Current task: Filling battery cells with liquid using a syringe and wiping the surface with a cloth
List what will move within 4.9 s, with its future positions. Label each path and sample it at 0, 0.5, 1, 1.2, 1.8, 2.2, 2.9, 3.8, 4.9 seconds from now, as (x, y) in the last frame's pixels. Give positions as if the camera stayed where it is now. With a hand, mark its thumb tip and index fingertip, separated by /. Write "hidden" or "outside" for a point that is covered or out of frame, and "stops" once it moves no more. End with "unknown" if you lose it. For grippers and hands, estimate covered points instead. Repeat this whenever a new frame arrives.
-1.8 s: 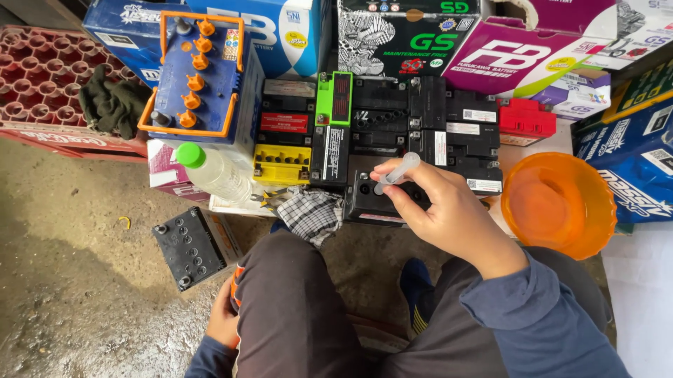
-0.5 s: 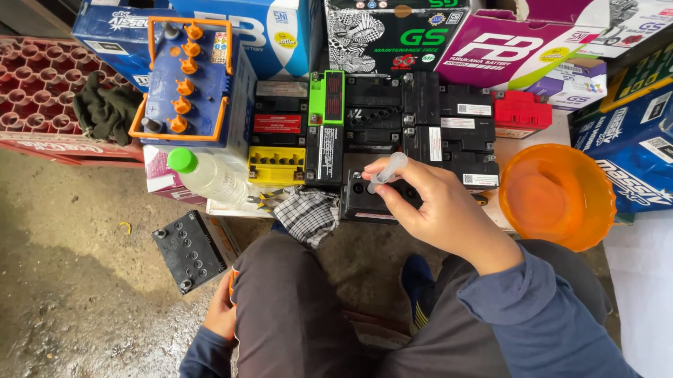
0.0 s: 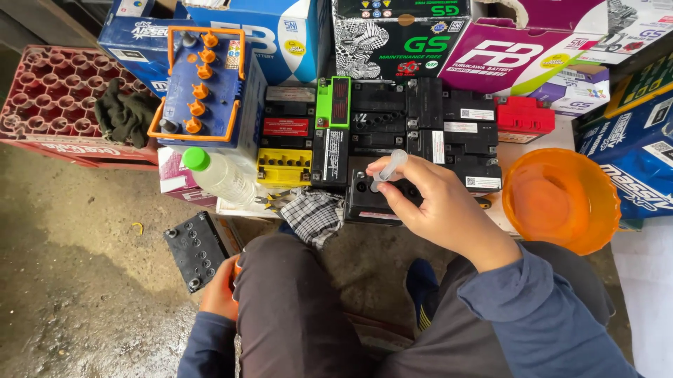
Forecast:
left hand: (252, 290)/(243, 259) (346, 240)/(340, 154) (362, 226)/(367, 156) (366, 224)/(362, 175) (363, 226)/(367, 173) stops
right hand: (385, 190)/(375, 173) (381, 194)/(392, 131) (385, 195)/(395, 142) (384, 197)/(395, 142) (387, 195)/(399, 143) (388, 193)/(403, 133) (389, 192)/(402, 139) (389, 191)/(398, 144) (391, 191)/(399, 147)

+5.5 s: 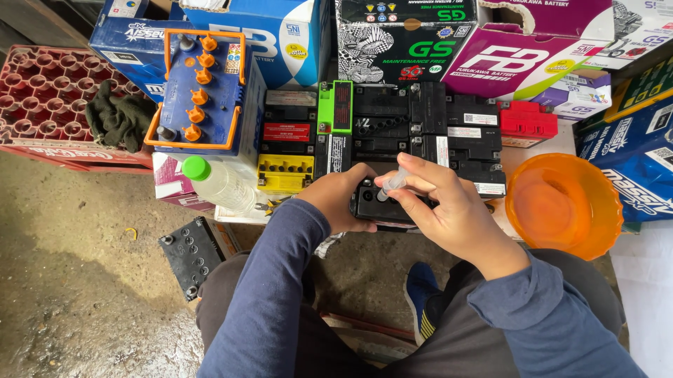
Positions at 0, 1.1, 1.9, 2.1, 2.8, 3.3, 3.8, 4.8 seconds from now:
right hand: (396, 197)/(406, 157) (395, 197)/(404, 160) (395, 196)/(393, 161) stops

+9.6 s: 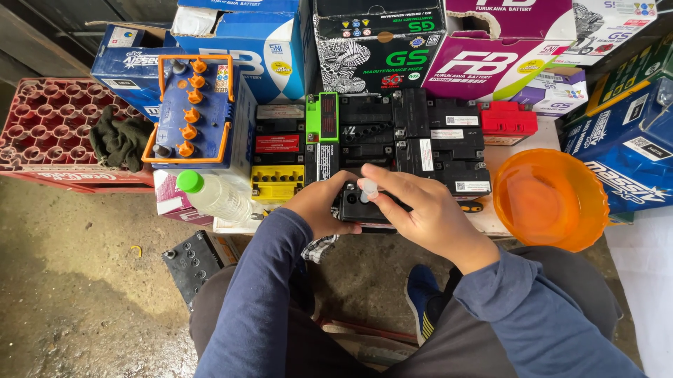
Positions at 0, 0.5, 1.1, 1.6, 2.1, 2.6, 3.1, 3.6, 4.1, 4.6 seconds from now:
clear plastic syringe: (368, 189) (367, 193) (369, 190) (370, 192) (374, 188) (372, 189) (384, 175) (383, 173) stops
left hand: (355, 232)/(358, 182) (359, 233)/(356, 184) (358, 233)/(357, 183) (356, 233)/(358, 182) (354, 232)/(358, 183) (357, 233)/(358, 183) (359, 233)/(360, 179) (355, 186)/(365, 164) (357, 182)/(369, 165) (354, 180)/(369, 163)
right hand: (379, 197)/(366, 169) (377, 193)/(359, 177) (376, 192)/(361, 168) (377, 193)/(364, 175) (382, 186)/(370, 168) (380, 187)/(368, 171) (399, 172)/(386, 146) (401, 165)/(395, 137) stops

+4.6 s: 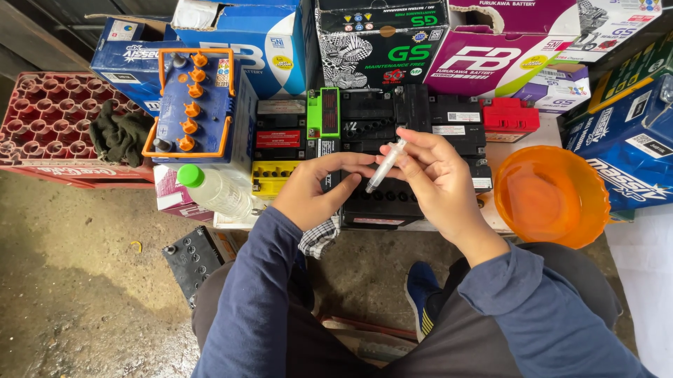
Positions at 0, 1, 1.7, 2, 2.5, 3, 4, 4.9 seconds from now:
clear plastic syringe: (385, 166) (607, 178) (573, 180) (572, 184) (574, 186) (584, 190) (572, 186) (604, 187)
left hand: (357, 176)/(373, 159) (501, 265)/(522, 266) (554, 198)/(579, 162) (551, 189)/(565, 176) (556, 190)/(566, 182) (561, 193)/(574, 186) (560, 186)/(568, 180) (578, 206)/(570, 181)
right hand: (403, 157)/(399, 129) (622, 181)/(642, 158) (578, 192)/(583, 172) (586, 190)/(583, 178) (598, 187)/(596, 178) (626, 193)/(637, 190) (602, 193)/(612, 180) (642, 201)/(648, 196)

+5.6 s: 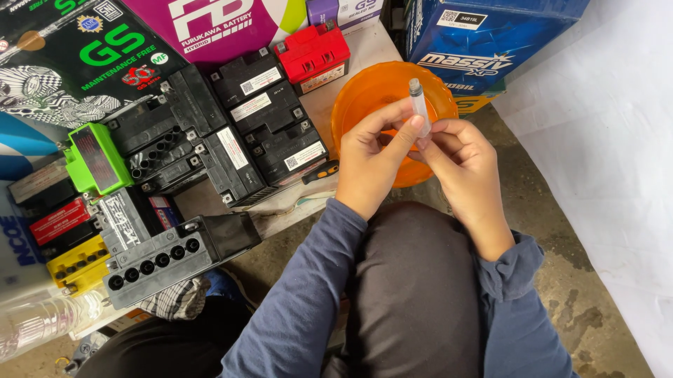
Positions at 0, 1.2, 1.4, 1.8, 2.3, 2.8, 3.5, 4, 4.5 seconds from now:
clear plastic syringe: (420, 107) (406, 104) (406, 105) (405, 104) (401, 109) (397, 107) (394, 116) stops
left hand: (426, 124)/(418, 103) (414, 124)/(411, 106) (409, 124)/(412, 103) (407, 123)/(406, 102) (401, 125)/(397, 105) (397, 121)/(396, 105) (395, 117)/(369, 106) (399, 125)/(390, 107) (400, 130)/(382, 103)
right hand: (418, 139)/(426, 128) (413, 149)/(418, 137) (413, 148)/(421, 137) (413, 146)/(425, 126) (422, 143)/(428, 119) (436, 143)/(424, 118) (401, 148)/(417, 128) (429, 134)/(437, 119) (429, 135)/(428, 113)

